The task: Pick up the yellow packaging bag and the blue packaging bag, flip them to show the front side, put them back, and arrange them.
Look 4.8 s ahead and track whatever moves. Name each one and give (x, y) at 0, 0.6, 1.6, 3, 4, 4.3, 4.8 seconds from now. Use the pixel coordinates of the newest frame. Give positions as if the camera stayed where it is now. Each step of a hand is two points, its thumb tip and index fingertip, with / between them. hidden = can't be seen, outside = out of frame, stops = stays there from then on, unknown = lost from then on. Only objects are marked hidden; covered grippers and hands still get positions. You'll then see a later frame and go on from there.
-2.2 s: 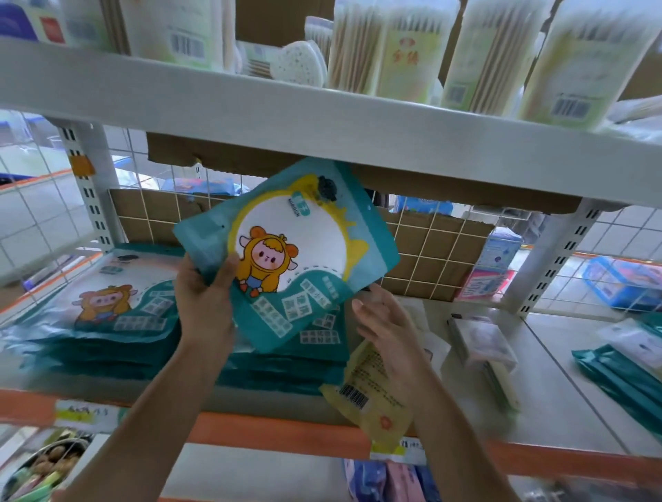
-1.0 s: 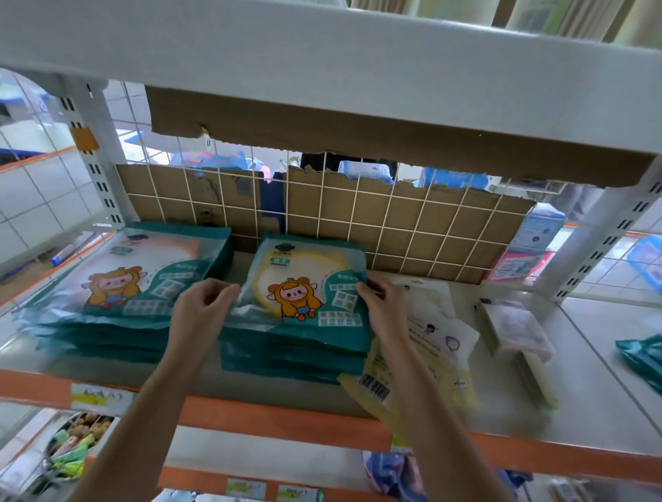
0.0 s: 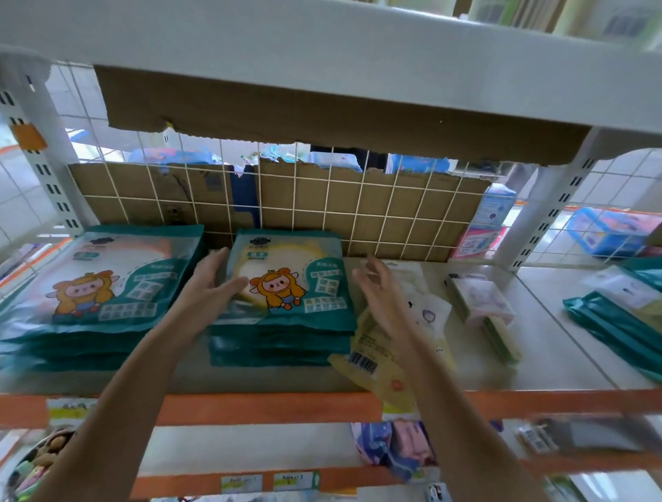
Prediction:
yellow and white mirror bag: (391, 347) (391, 347) (385, 334) (442, 277) (462, 251) (457, 257) (417, 294)
left hand: (249, 277)/(231, 245) (356, 288)/(346, 255) (359, 286)/(341, 255) (415, 260)/(411, 250) (449, 249)/(439, 236) (414, 246)/(385, 235) (400, 266)/(382, 251)
right hand: (352, 266)/(366, 250) (423, 304)/(427, 281) (429, 304)/(431, 286) (486, 238)/(487, 219) (470, 275)/(460, 276) (463, 278)/(462, 274) (440, 317)/(433, 298)

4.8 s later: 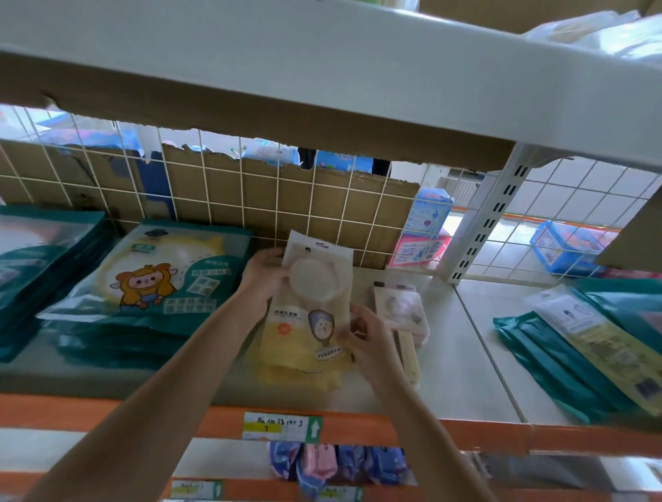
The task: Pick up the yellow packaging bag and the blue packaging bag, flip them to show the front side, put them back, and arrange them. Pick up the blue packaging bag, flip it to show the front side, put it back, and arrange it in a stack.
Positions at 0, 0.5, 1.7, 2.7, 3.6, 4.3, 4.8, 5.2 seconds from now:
yellow and white mirror bag: (310, 303) (306, 320) stops
left hand: (300, 271)/(289, 253) (295, 292)/(289, 272) (304, 389)/(275, 309) (298, 369)/(282, 312) (306, 304)/(302, 273) (309, 298)/(305, 263) (395, 309)/(401, 268) (544, 350)/(541, 305)
right hand: (335, 330)/(336, 308) (324, 341)/(335, 318) (308, 380)/(343, 326) (328, 376)/(342, 337) (320, 331)/(340, 300) (338, 321)/(352, 285) (426, 330)/(445, 286) (569, 372)/(587, 326)

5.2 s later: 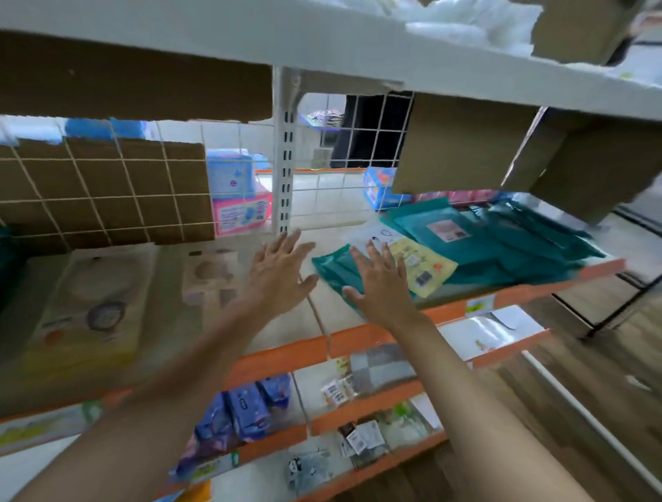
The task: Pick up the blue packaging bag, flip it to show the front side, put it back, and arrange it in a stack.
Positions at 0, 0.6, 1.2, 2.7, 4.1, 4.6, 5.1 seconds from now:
yellow and white mirror bag: (409, 259) (409, 259) (409, 259) (400, 256) (351, 243) (218, 257) (111, 270)
teal cartoon bag with orange ring: (443, 232) (443, 232) (443, 232) (440, 233) (456, 216) (382, 226) (306, 228)
left hand: (318, 269)/(313, 232) (387, 260)/(382, 227) (408, 247)/(400, 220) (403, 251)/(373, 226) (346, 217)/(337, 197) (215, 222)/(216, 201) (105, 239)/(108, 216)
right hand: (343, 281)/(353, 240) (407, 273)/(415, 236) (431, 249)/(434, 219) (449, 235)/(460, 207) (456, 194)/(452, 182) (387, 200)/(384, 188) (307, 196)/(304, 184)

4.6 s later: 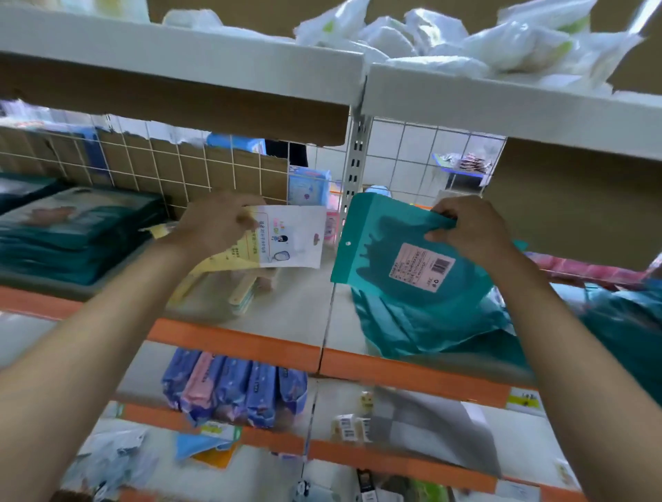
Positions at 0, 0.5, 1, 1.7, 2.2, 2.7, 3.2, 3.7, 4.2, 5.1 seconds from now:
yellow and white mirror bag: (243, 240) (175, 229) (173, 233) (171, 256) (157, 257) stops
teal cartoon bag with orange ring: (416, 261) (335, 241) (314, 220) (248, 205) (182, 192) (101, 168) outside outside outside outside
left hand: (253, 214)/(264, 199) (183, 208)/(193, 194) (179, 205)/(179, 199) (170, 228)/(171, 214) (123, 188)/(128, 156) (38, 199)/(40, 165) outside outside outside outside
right hand: (425, 235)/(427, 222) (343, 213)/(345, 202) (320, 193)/(320, 187) (265, 177)/(266, 170) (207, 168)/(203, 160) (123, 140)/(132, 129) (24, 117)/(35, 108) outside outside outside

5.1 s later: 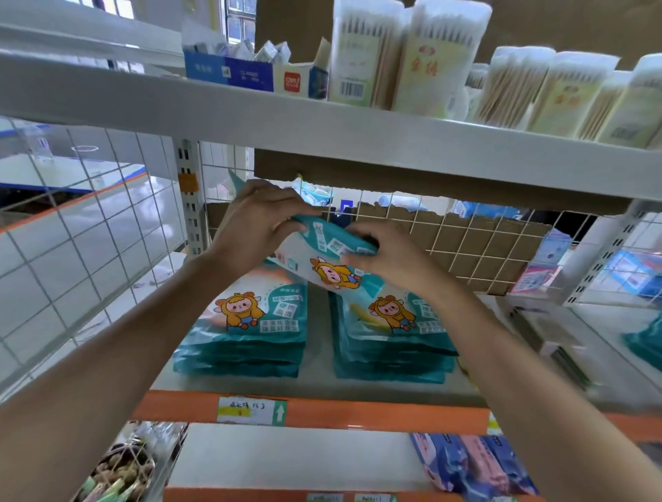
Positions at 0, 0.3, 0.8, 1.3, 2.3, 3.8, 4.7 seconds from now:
teal cartoon bag with orange ring: (316, 252) (323, 241) (294, 248) (263, 284) (253, 301) (244, 294) (244, 294)
left hand: (305, 217)/(313, 209) (300, 212)/(299, 180) (239, 247)/(239, 241) (219, 257)/(219, 251) (216, 274)/(209, 262) (333, 294)/(334, 255) (495, 338)/(482, 297)
right hand: (337, 256)/(333, 236) (355, 236)/(355, 212) (337, 251)/(343, 238) (294, 298)/(303, 279) (285, 310)/(294, 298) (381, 319)/(401, 282) (511, 358)/(515, 318)

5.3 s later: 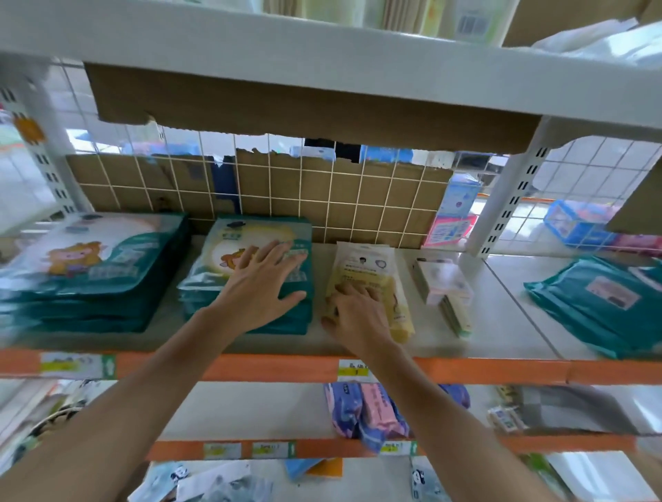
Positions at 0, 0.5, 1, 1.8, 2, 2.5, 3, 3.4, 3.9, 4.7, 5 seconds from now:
yellow and white mirror bag: (362, 279) (371, 236) (392, 235) (415, 255) (409, 262) (404, 250) (393, 268) (372, 283) (369, 288) stops
left hand: (308, 286)/(306, 243) (312, 271)/(310, 227) (341, 257)/(336, 202) (380, 193)/(376, 194) (386, 195)/(386, 200) (377, 232)/(356, 217) (370, 250)/(367, 243) (358, 261)/(353, 246) (358, 276)/(348, 256) (363, 283)/(348, 256) (364, 283)/(347, 255)
right hand: (321, 311)/(325, 292) (384, 232)/(388, 235) (461, 181)/(456, 187) (463, 223)/(466, 219) (439, 275)/(451, 280) (442, 275)/(432, 271) (417, 284)/(416, 282) (383, 293)/(388, 283) (389, 298)/(391, 290) (390, 299)/(389, 291) (396, 299)/(392, 291)

